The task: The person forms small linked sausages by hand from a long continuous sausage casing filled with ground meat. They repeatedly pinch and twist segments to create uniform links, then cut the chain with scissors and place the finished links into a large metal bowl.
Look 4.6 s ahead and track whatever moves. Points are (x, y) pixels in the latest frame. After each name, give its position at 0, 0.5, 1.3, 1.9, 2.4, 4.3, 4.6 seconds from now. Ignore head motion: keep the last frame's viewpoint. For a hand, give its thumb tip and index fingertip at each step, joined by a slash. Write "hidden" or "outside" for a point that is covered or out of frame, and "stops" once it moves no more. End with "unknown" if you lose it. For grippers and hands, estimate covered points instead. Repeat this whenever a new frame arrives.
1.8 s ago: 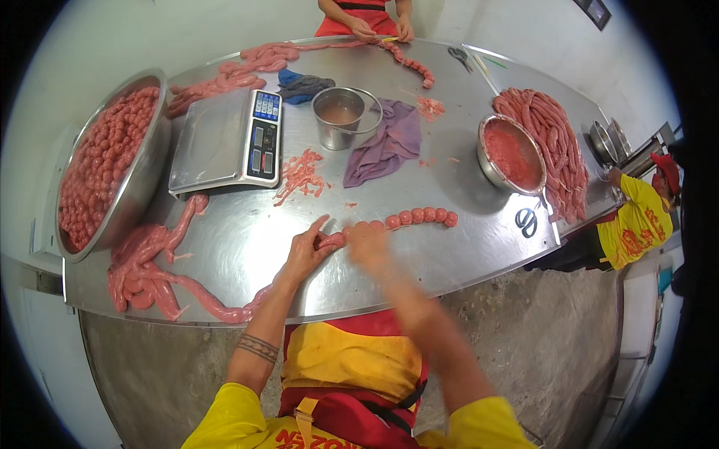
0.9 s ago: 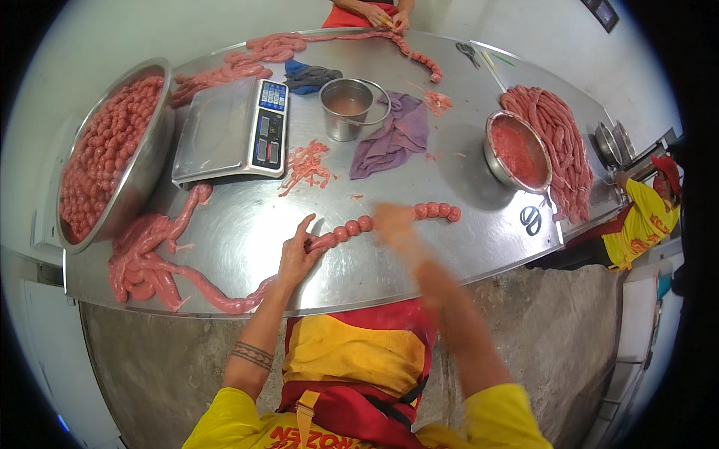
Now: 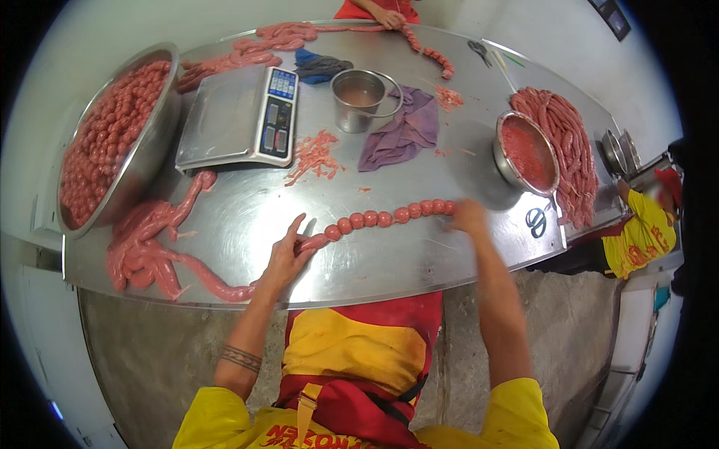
short chain of round sausage links: (388, 218) (389, 218) (383, 226) (381, 224) (376, 221) (371, 224) (368, 225)
thin white string: (404, 322) (407, 323) hidden hidden (478, 334) hidden hidden
left hand: (314, 251)/(304, 214) (318, 242)/(317, 236) (306, 243)/(306, 243) (305, 248)/(303, 250) (295, 233)/(294, 234) (302, 240)/(296, 236) (309, 252)/(292, 229)
right hand: (451, 221)/(454, 216) (505, 414)/(503, 412) (363, 336)/(360, 307) (497, 244)/(499, 239) (497, 377)/(493, 369) (442, 234)/(458, 208) (341, 339)/(334, 298)

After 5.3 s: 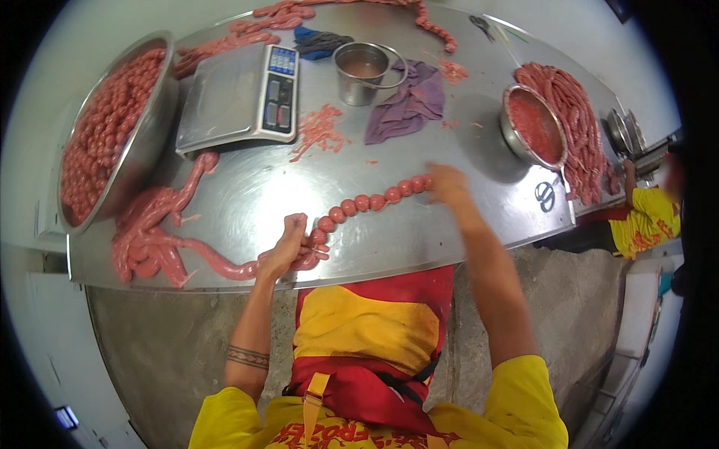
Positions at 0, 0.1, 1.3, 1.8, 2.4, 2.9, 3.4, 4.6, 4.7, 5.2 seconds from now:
short chain of round sausage links: (365, 203) (377, 202) (383, 200) (372, 205) (372, 205) (380, 182) (231, 61) (226, 94) (229, 124) (73, 120)
long filled sausage casing: (216, 263) (217, 262) (231, 249) (206, 246) (194, 251) (194, 268) stops
dark-handled scissors: (546, 194) (546, 194) (542, 191) (409, 278) (423, 256) (539, 201) stops
thin white string: hidden hidden hidden (446, 277) (405, 286) hidden hidden hidden hidden hidden
left hand: (304, 215)/(305, 219) (306, 217)/(306, 218) (302, 255)/(294, 248) (294, 257)/(288, 255) (297, 259)/(287, 250) (383, 174)/(379, 157) (232, 61)/(232, 46) (238, 133)/(234, 112) (222, 166)/(222, 144) (131, 169)/(120, 152)
right hand: (427, 192)/(431, 178) (334, 236)/(334, 227) (536, 189)/(544, 194) (419, 270)/(398, 289) (435, 246)/(423, 254) (533, 224)/(538, 222) (484, 300)/(483, 296) (421, 231)/(420, 228) (421, 233)/(421, 228) (317, 246)/(314, 242)

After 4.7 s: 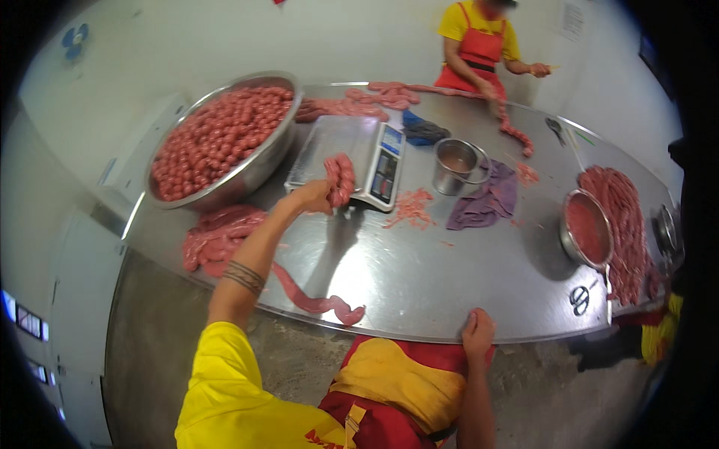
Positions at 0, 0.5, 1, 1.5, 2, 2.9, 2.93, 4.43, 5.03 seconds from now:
short chain of round sausage links: (339, 180) (200, 113) hidden hidden hidden hidden hidden hidden hidden
long filled sausage casing: (281, 275) (281, 275) (334, 288) (424, 276) (406, 292) (370, 288) (372, 288) (383, 302) (428, 295)
left hand: (323, 212)/(328, 194) (240, 181)/(235, 162) (345, 293)/(334, 285) (463, 299)/(473, 271) (348, 284)/(340, 276) (359, 299)/(355, 289) (357, 295)/(353, 287) (388, 306)/(389, 295) (496, 304)/(498, 293)
right hand: (474, 314)/(475, 310) (384, 304)/(382, 301) (425, 314)/(423, 309) (562, 339)/(564, 327) (523, 303)/(532, 294) (501, 284)/(501, 280) (504, 281)/(503, 277) (438, 291)/(444, 268) (519, 312)/(538, 298)

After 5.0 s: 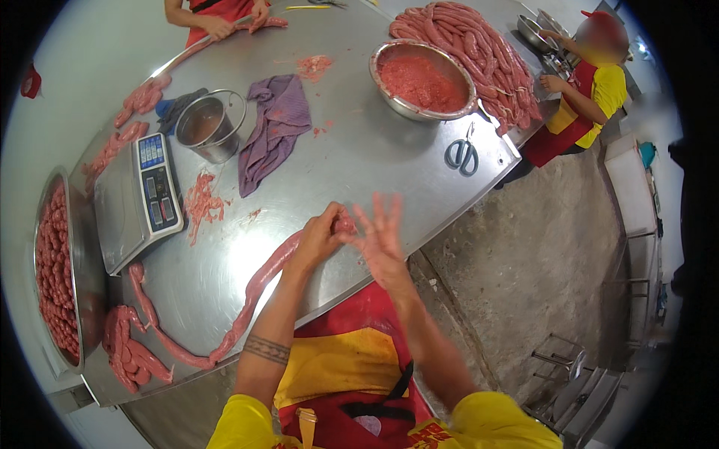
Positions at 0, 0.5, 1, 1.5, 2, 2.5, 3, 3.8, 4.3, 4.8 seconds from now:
long filled sausage casing: (249, 305) (245, 315) (245, 317) (252, 292) (235, 332) (230, 337) (231, 337) (213, 356) (222, 348) (217, 355)
thin white string: hidden hidden hidden (402, 271) (403, 279) (404, 288) (416, 221) hidden hidden (392, 292)
left hand: (354, 231)/(349, 218) (360, 213)/(363, 193) (342, 215)/(332, 194) (343, 229)/(351, 223) (322, 231)/(314, 203) (323, 238)/(323, 228) (303, 240)/(287, 210) (293, 256)/(291, 226) (290, 251)/(275, 231) (295, 263)/(304, 250)
right hand: (380, 234)/(399, 197) (539, 299)/(546, 281) (347, 236)/(344, 211) (486, 357)/(482, 356) (346, 242)/(348, 211) (492, 363)/(488, 358) (344, 228)/(344, 204) (480, 226)/(483, 216) (302, 251)/(298, 232) (499, 353)/(496, 350)

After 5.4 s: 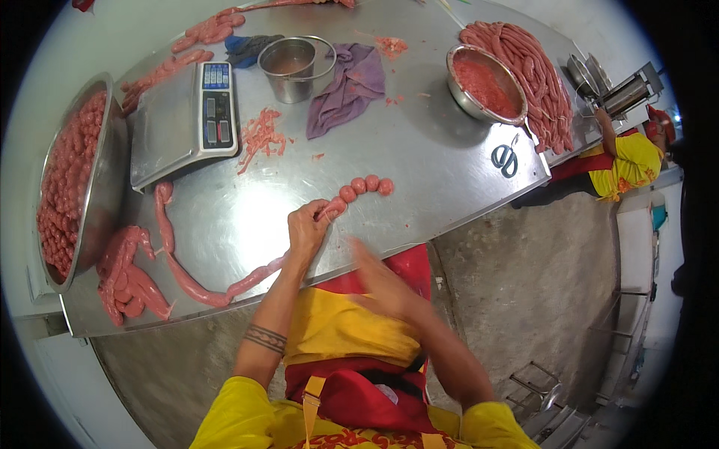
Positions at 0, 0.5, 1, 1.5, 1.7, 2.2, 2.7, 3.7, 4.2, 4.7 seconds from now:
thin white string: hidden hidden (470, 253) (446, 266) (436, 271) (411, 284) hidden hidden hidden (405, 279)
left hand: (333, 210)/(326, 201) (326, 227)/(333, 203) (334, 225)/(347, 216) (330, 225)/(345, 209) (320, 231)/(310, 195) (325, 231)/(325, 224) (328, 238)/(323, 237) (330, 237)/(328, 237) (335, 236)/(328, 220) (338, 227)/(335, 204)
right hand: (369, 291)/(365, 255) (535, 275)/(537, 262) (490, 309)/(513, 279) (536, 289)/(542, 274) (452, 207)/(461, 195) (502, 348)/(496, 344) (424, 202)/(430, 194) (358, 291)/(350, 258) (481, 222)/(485, 207) (493, 349)/(488, 344)

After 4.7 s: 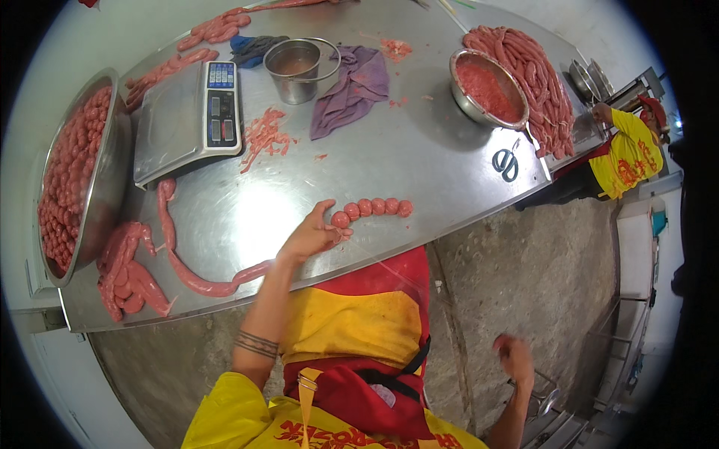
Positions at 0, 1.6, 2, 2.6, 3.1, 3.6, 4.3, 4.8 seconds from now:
long filled sausage casing: (242, 277) (239, 270) (242, 269) (238, 271) (240, 269) (244, 266) (287, 176) (285, 195)
thin white string: (404, 281) hidden (395, 282) hidden hidden (410, 263) (410, 263) hidden
left hand: (340, 228)/(336, 205) (329, 210)/(315, 198) (336, 215)/(320, 196) (318, 207)/(311, 205) (351, 206)/(344, 208) (207, 290)/(202, 277) (237, 230)/(205, 210) (202, 271)/(206, 273)
right hand: (491, 351)/(486, 346) (422, 196)/(430, 171) (465, 331)/(457, 316) (347, 242)/(346, 227) (519, 317)/(515, 312) (478, 240)/(484, 224) (438, 151)/(437, 142) (292, 70)/(291, 68)

